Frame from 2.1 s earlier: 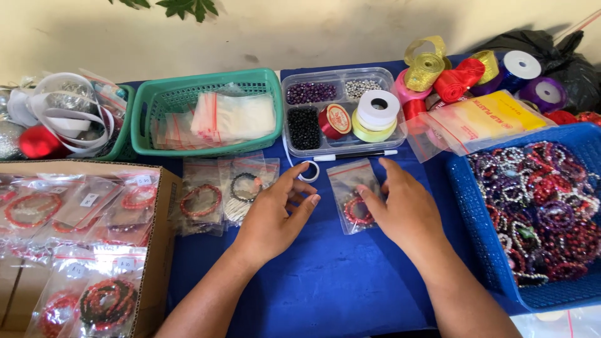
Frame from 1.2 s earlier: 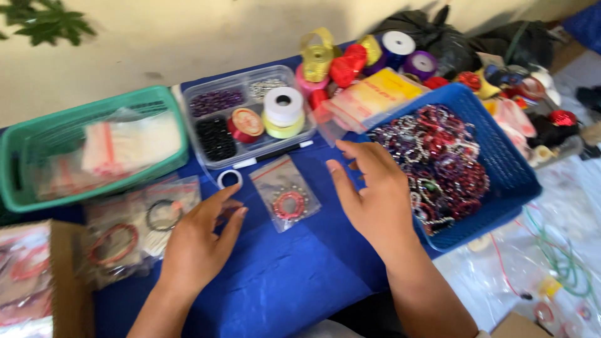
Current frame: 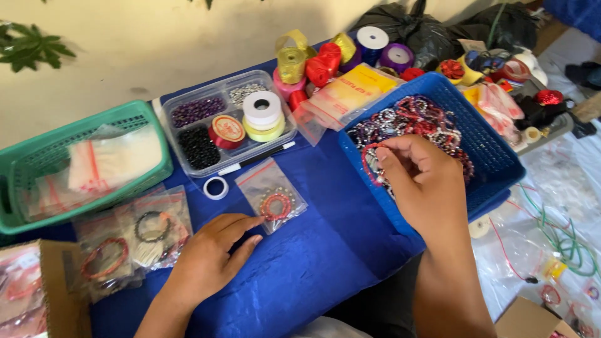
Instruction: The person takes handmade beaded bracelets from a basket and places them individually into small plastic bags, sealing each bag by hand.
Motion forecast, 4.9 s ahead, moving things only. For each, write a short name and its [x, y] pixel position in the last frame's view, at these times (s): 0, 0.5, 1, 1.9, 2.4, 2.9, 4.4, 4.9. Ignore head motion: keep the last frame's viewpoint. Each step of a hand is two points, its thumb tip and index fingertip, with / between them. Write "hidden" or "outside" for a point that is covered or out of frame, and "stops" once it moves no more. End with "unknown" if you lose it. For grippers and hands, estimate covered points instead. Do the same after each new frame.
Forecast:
red beaded bracelet with a white bead: [376, 164] [238, 225] [212, 231] [215, 248] stops
small clear zip bag: hidden hidden hidden hidden [155, 199] [214, 220] [224, 207] [220, 203]
left hand: [258, 242]/[259, 220] [234, 227]/[231, 217] [213, 220]/[206, 221] [108, 167]/[84, 173] [161, 188]/[160, 188] [217, 229]/[211, 216] [220, 224]/[226, 218] [236, 239]/[228, 238]
right hand: [381, 154]/[383, 150] [241, 214]/[241, 207] [233, 220]/[234, 208] [238, 232]/[237, 221] [230, 225]/[224, 196] [233, 226]/[229, 216] [235, 225]/[234, 219] [248, 201]/[248, 197]

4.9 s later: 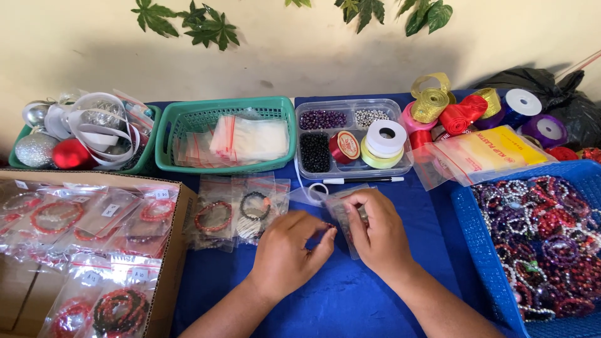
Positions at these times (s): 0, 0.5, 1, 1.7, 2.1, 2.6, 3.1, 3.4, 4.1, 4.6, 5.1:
red beaded bracelet with a white bead: [318, 237] [318, 237] [314, 237] [346, 203] [344, 202] [342, 224] [325, 234] [324, 236] [326, 239] [333, 231] [325, 235]
small clear zip bag: [324, 199] [316, 200] [305, 207] [319, 245] [317, 250] [323, 256] [322, 256] [322, 252] [322, 251] [329, 235] [326, 233]
left hand: [330, 236]/[323, 232] [307, 207]/[300, 197] [297, 199]/[297, 197] [320, 223]/[326, 210] [324, 223]/[332, 218] [329, 234]/[336, 224] [330, 232]/[333, 226] [326, 227]/[331, 224] [325, 226]/[329, 217] [322, 219]/[321, 211] [315, 221]/[307, 187]
right hand: [349, 206]/[351, 203] [348, 203]/[345, 198] [325, 234]/[329, 227] [375, 191]/[367, 186] [365, 194]/[357, 193] [355, 209]/[348, 209] [351, 214]/[335, 206] [346, 217]/[339, 210] [339, 223]/[332, 207] [347, 212]/[345, 208] [343, 210]/[342, 191]

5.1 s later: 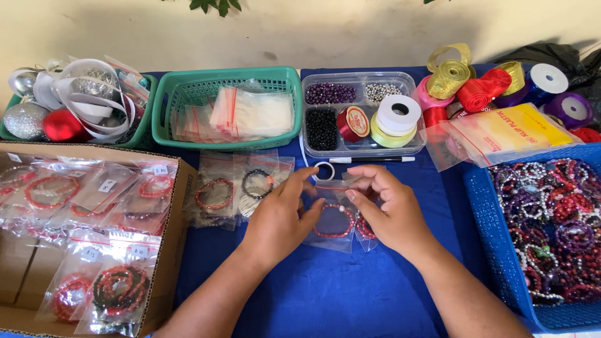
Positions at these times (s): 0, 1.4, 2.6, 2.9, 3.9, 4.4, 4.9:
red beaded bracelet with a white bead: [332, 221] [329, 243] [334, 247] [339, 245] [333, 234] [335, 217] [376, 217]
small clear zip bag: [332, 219] [329, 231] [332, 236] [336, 235] [333, 229] [336, 215] [368, 197]
left hand: [321, 206]/[313, 171] [316, 225]/[312, 200] [316, 233]/[307, 202] [321, 230]/[312, 197] [316, 211]/[315, 205] [319, 208]/[313, 202] [340, 231]/[334, 215]
right hand: [350, 195]/[349, 175] [324, 224]/[320, 201] [336, 210]/[334, 189] [335, 208]/[335, 195] [337, 208]/[337, 203] [344, 211]/[346, 186] [377, 189]/[381, 169]

